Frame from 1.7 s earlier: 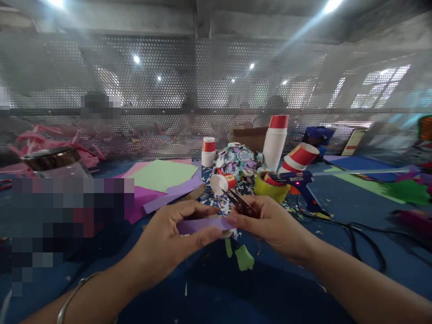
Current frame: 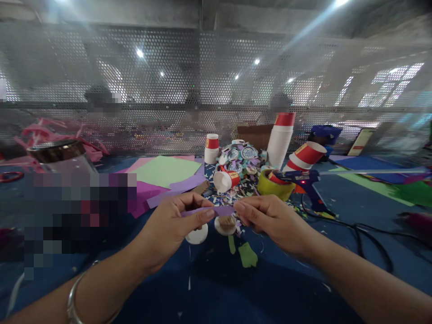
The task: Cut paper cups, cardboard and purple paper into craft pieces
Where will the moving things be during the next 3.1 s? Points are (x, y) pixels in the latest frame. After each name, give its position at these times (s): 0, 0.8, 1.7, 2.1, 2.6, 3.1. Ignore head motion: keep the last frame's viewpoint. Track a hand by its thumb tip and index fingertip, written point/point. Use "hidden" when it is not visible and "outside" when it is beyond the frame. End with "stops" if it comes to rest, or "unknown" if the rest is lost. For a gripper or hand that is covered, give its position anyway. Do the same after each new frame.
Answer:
purple paper strip: (209, 212) (205, 216) (208, 203) (208, 209) (210, 221) (210, 221)
metal scissors: hidden (243, 207) (244, 218) (239, 222) (233, 226) (235, 228)
left hand: (218, 209)/(214, 211) (221, 217)/(212, 210) (211, 199)/(212, 209) (212, 202)/(212, 210) (218, 213)/(220, 213) (218, 215)/(220, 218)
right hand: (232, 203)/(250, 227) (225, 220)/(235, 223) (223, 222)/(230, 229) (227, 211)/(231, 230) (219, 230)/(237, 246) (219, 235)/(240, 248)

